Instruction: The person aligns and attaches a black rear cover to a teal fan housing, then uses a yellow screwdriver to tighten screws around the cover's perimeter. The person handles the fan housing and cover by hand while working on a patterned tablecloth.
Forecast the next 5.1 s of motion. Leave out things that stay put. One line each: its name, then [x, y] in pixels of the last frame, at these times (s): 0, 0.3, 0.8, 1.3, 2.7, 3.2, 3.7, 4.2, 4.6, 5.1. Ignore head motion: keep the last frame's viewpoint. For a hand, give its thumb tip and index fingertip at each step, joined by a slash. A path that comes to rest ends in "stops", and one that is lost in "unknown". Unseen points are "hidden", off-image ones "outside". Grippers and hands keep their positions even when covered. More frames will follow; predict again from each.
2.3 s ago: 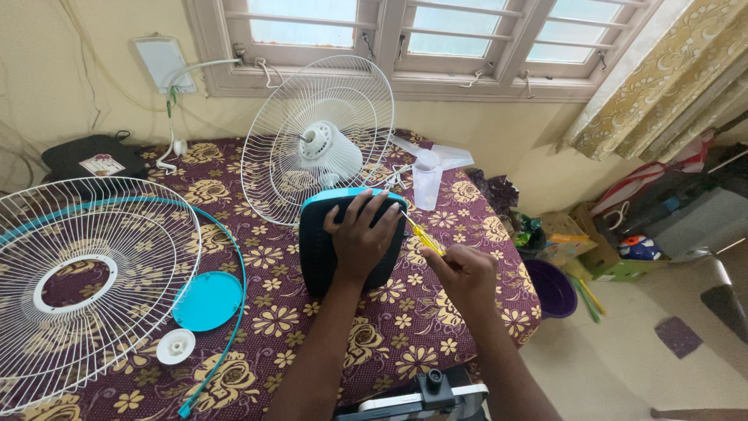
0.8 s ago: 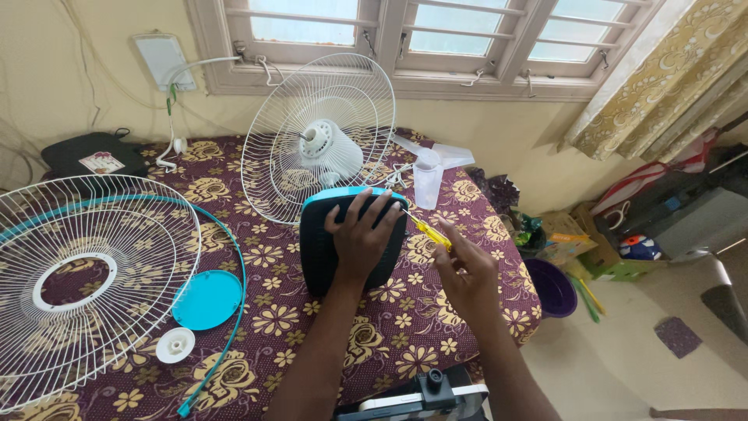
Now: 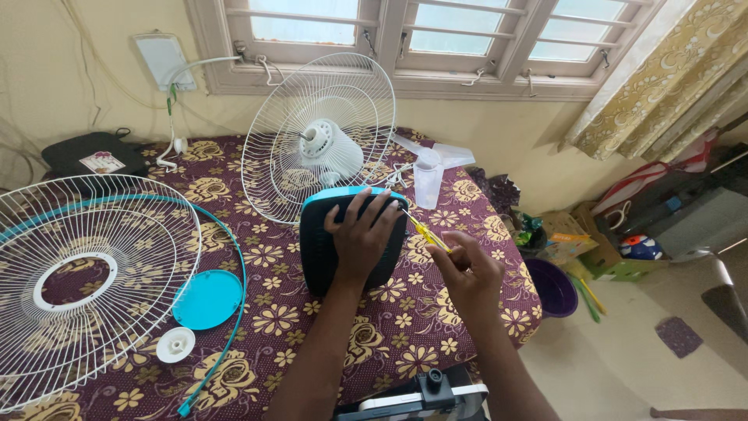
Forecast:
right hand: [432, 250]/[442, 240] [431, 252]/[436, 238] [431, 253]/[439, 245] [425, 254]/[444, 260] [423, 256]/[435, 247] [430, 254]/[434, 240] [425, 253]/[431, 241] [420, 258]/[436, 257] [423, 260]/[427, 244] [425, 259]/[433, 248]

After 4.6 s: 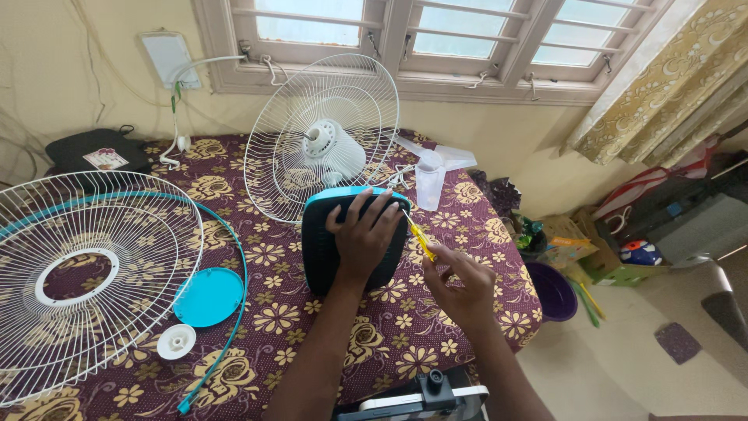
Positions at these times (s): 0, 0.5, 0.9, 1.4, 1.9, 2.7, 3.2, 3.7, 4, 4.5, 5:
right hand: [426, 261]/[430, 245] [428, 260]/[436, 249] [419, 264]/[434, 265] [419, 260]/[432, 247] [423, 262]/[426, 246] [413, 267]/[430, 264] [417, 262]/[422, 256] [426, 265]/[420, 253] [424, 262]/[421, 250] [422, 263]/[432, 256] [417, 267]/[437, 268]

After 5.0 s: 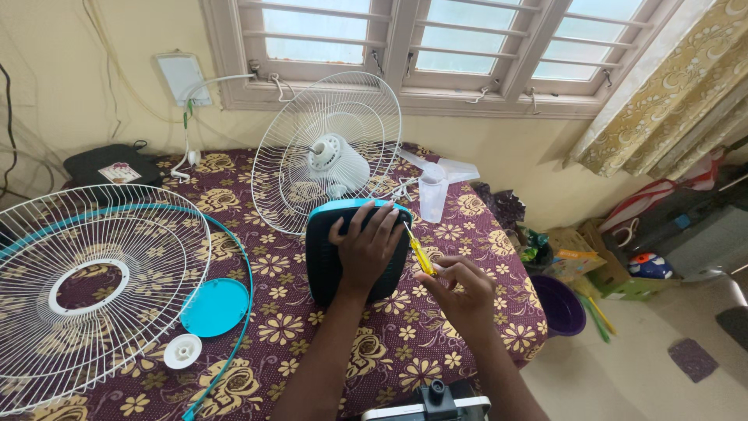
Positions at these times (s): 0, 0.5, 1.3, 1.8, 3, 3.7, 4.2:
yellow screwdriver: [418, 251] [419, 252] [418, 254] [416, 254] [423, 263] [434, 260] [445, 242]
left hand: [401, 225]/[394, 213] [407, 238]/[408, 230] [407, 231]/[368, 204] [378, 253]/[299, 241] [371, 248]/[303, 239] stops
right hand: [419, 279]/[439, 280] [418, 276]/[440, 281] [417, 277]/[437, 281] [417, 277]/[435, 281] [417, 258]/[419, 263] [403, 252]/[421, 254] [410, 241]/[424, 241]

